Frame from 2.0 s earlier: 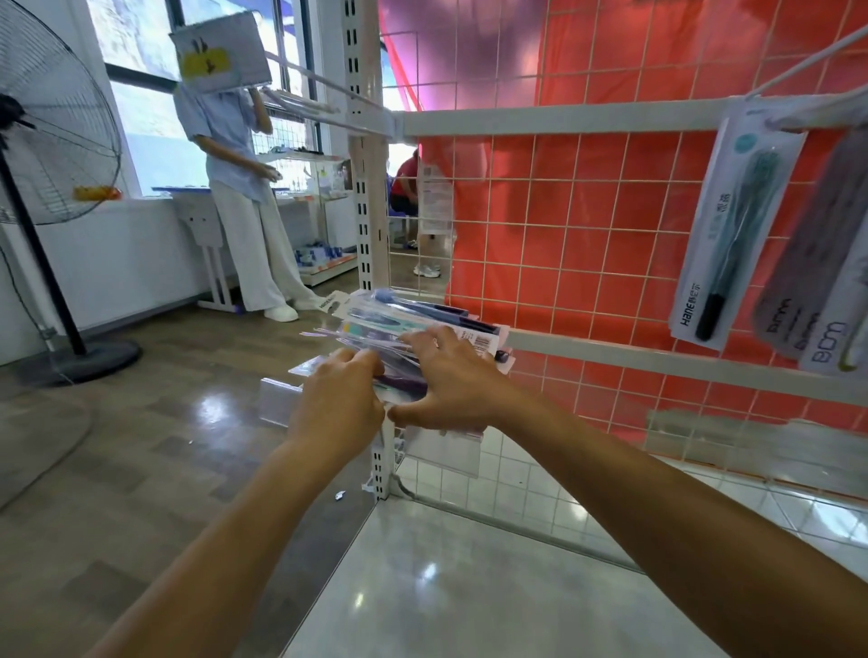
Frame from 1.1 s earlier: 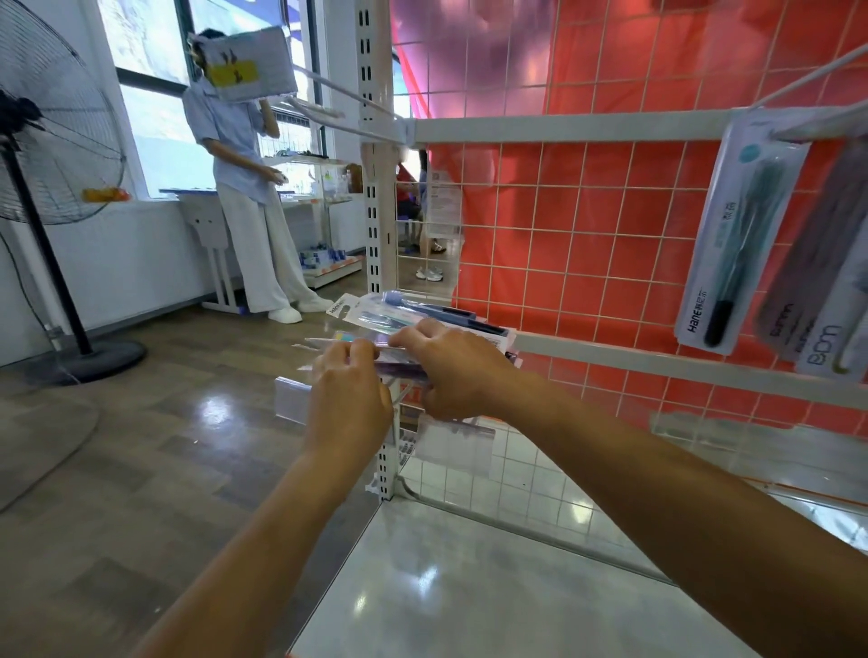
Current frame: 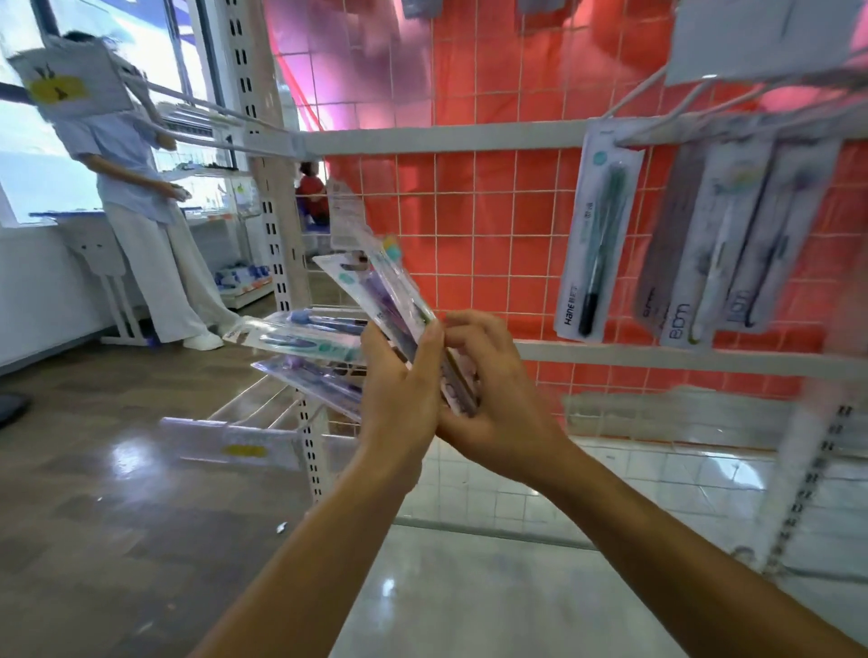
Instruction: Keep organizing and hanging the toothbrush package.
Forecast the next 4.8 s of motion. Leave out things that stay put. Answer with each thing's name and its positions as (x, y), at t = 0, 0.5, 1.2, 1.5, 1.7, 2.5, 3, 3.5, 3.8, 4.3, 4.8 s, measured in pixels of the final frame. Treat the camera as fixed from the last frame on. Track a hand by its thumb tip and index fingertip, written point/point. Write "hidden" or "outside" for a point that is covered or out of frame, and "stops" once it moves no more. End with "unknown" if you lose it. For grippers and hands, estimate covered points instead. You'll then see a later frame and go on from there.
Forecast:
white BOM toothbrush package with yellow bristles: (418, 319) (556, 373) (667, 365) (654, 379) (678, 382) (848, 391) outside outside (802, 368) (602, 276) outside
purple Hane toothbrush package: (389, 323) (513, 377) (570, 400) (602, 408) (633, 421) (749, 415) (833, 411) (773, 390) (713, 373) (546, 287) (398, 36)
left hand: (430, 316)/(412, 304) (542, 370)/(529, 346) (564, 374)/(583, 373) (600, 381)/(620, 383) (627, 388)/(645, 393) (747, 380)/(771, 383) (835, 377)/(861, 389) (772, 363)/(795, 359) (711, 345)/(730, 343) (536, 262)/(544, 246) (409, 5)/(428, 26)
right hand: (406, 398)/(422, 329) (559, 386)/(577, 337) (673, 391)/(694, 329) (643, 409)/(645, 378) (671, 412)/(661, 396) outside/(863, 386) outside outside (806, 375)/(813, 369) (599, 301)/(620, 264) outside/(484, 2)

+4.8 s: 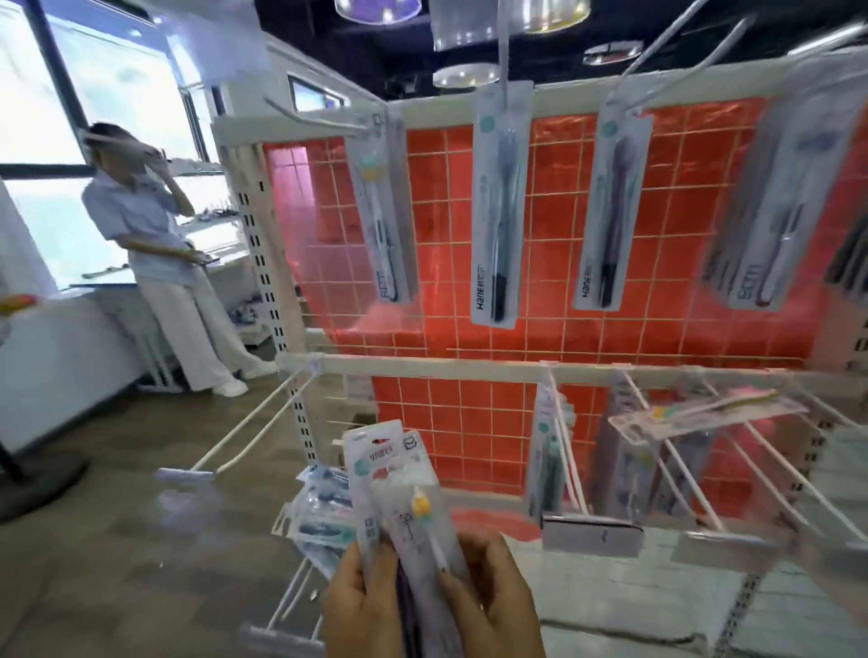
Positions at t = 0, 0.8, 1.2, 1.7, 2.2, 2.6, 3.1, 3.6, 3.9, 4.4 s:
white BOM toothbrush package with yellow bristles: (427, 549) (529, 362) (596, 345) (699, 356) (716, 462) (773, 590) outside outside outside outside
purple Hane toothbrush package: (382, 556) (450, 361) (525, 337) (614, 344) (620, 448) (658, 559) outside outside (597, 655) outside
left hand: (389, 517)/(401, 514) (439, 326)/(475, 344) (523, 302)/(547, 318) (618, 306)/(634, 334) (651, 425)/(637, 412) (696, 570)/(683, 534) outside outside (624, 656)/(616, 646) outside
right hand: (421, 581)/(428, 550) (545, 364)/(535, 344) (606, 342)/(597, 330) (711, 358)/(705, 345) (740, 458)/(720, 426) (787, 578)/(772, 575) outside (664, 653)/outside (661, 649)/(642, 650) outside

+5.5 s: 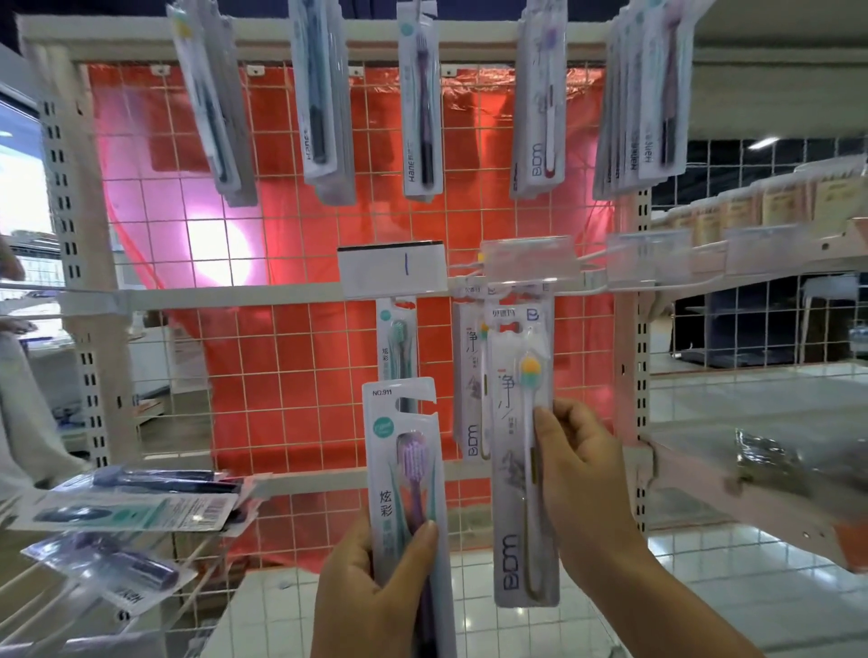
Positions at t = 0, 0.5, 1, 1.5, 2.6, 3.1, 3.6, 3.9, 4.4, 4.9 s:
white BOM toothbrush package with yellow bristles: (521, 452) (511, 415) (506, 394) (489, 378) hidden hidden hidden hidden hidden hidden
purple Hane toothbrush package: (411, 536) (409, 531) (424, 513) (433, 497) (486, 440) (521, 292) (588, 14) outside outside outside
left hand: (442, 525)/(431, 511) (445, 532)/(430, 519) (456, 518)/(443, 504) (458, 503)/(447, 492) (493, 443)/(502, 437) (519, 349)/(526, 290) (550, 21)/outside outside outside outside
right hand: (535, 402)/(517, 415) (523, 365)/(506, 379) (517, 364)/(503, 377) (498, 348)/(487, 364) (489, 395)/(472, 403) (499, 206)/(487, 239) (615, 38)/(591, 23) outside outside (592, 8)/outside

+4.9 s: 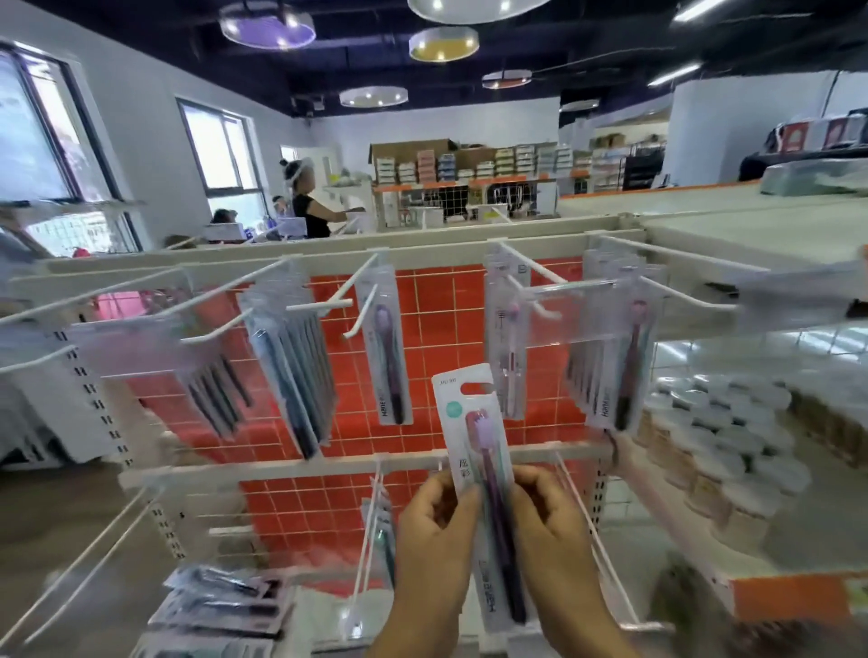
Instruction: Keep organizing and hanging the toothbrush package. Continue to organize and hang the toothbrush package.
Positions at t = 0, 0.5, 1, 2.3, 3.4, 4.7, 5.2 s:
purple Hane toothbrush package: (487, 497) (408, 484) (392, 457) (410, 356) (419, 352) stops
left hand: (480, 484)/(488, 472) (371, 470)/(379, 461) (345, 435)/(360, 427) (344, 407)/(343, 392) outside outside outside
right hand: (503, 481)/(487, 479) (395, 473)/(378, 474) (361, 436)/(344, 442) (401, 347)/(393, 354) (209, 650)/(196, 652) outside/(214, 648) outside

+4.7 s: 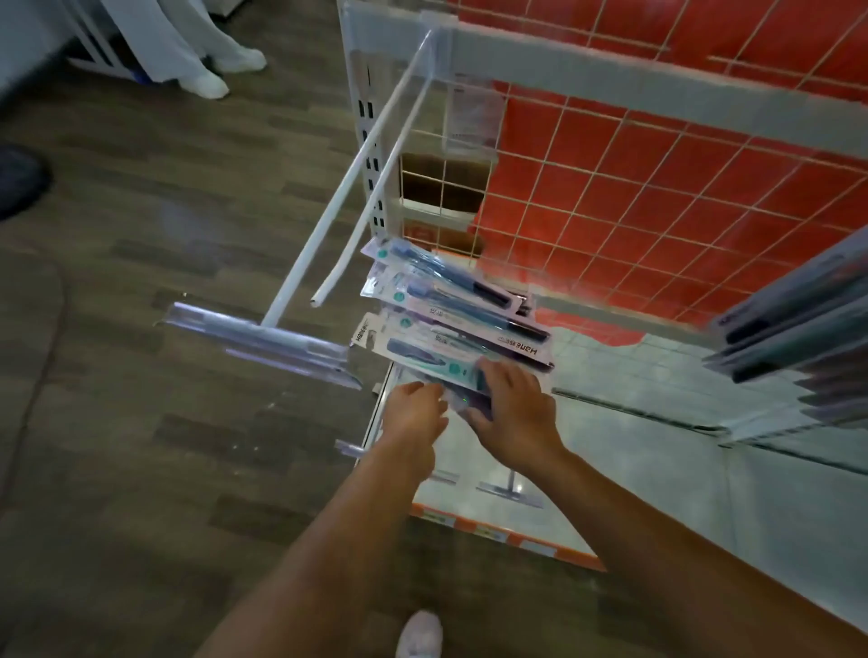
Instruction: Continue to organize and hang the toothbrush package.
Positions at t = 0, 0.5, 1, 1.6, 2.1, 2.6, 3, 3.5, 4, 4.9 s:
blue Hane toothbrush package: (454, 393) (439, 393) (454, 403) (843, 391) hidden hidden hidden hidden hidden hidden
purple Hane toothbrush package: hidden (443, 424) (427, 467) (610, 428) outside hidden hidden hidden hidden outside
left hand: (438, 389)/(444, 384) (442, 393)/(449, 400) (445, 442)/(444, 428) (640, 394)/(651, 378) outside unknown
right hand: (455, 396)/(475, 358) (455, 417)/(464, 389) (460, 454)/(455, 435) (692, 450)/(692, 406) outside unknown

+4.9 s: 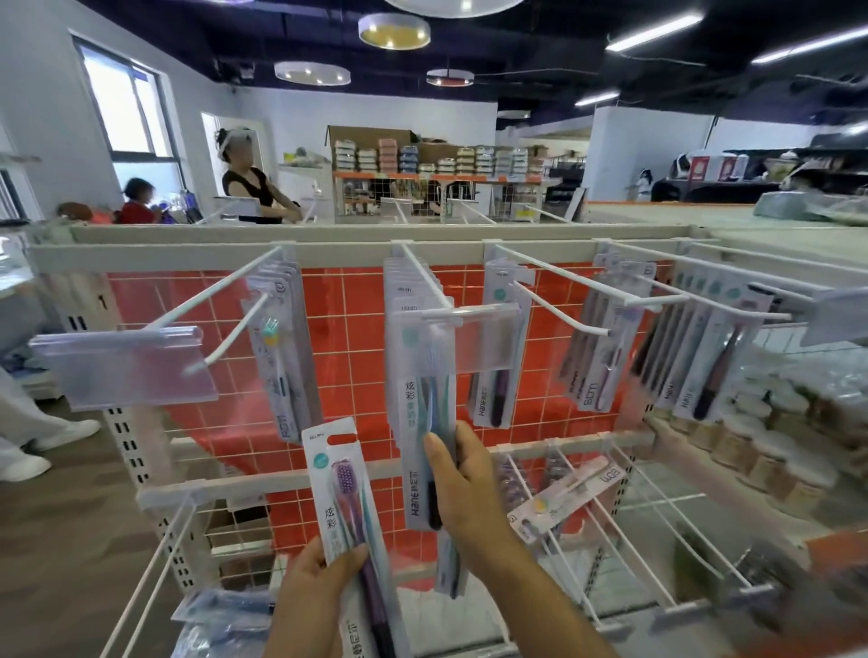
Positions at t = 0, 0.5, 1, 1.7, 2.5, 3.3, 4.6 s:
blue Hane toothbrush package: (429, 414) (414, 377) stops
purple Hane toothbrush package: (357, 549) (365, 533) (368, 536) (380, 548) (480, 548) (596, 478) (527, 371)
left hand: (374, 553)/(369, 525) (376, 534)/(371, 509) (374, 521)/(378, 494) (372, 523)/(394, 511) (478, 534)/(489, 519) (581, 484)/(595, 464) (503, 481)/(514, 469)
right hand: (424, 431)/(412, 437) (411, 393)/(400, 391) (411, 440)/(410, 447) (407, 508)/(386, 521) (477, 554)/(469, 535) (593, 493)/(594, 478) (523, 381)/(519, 392)

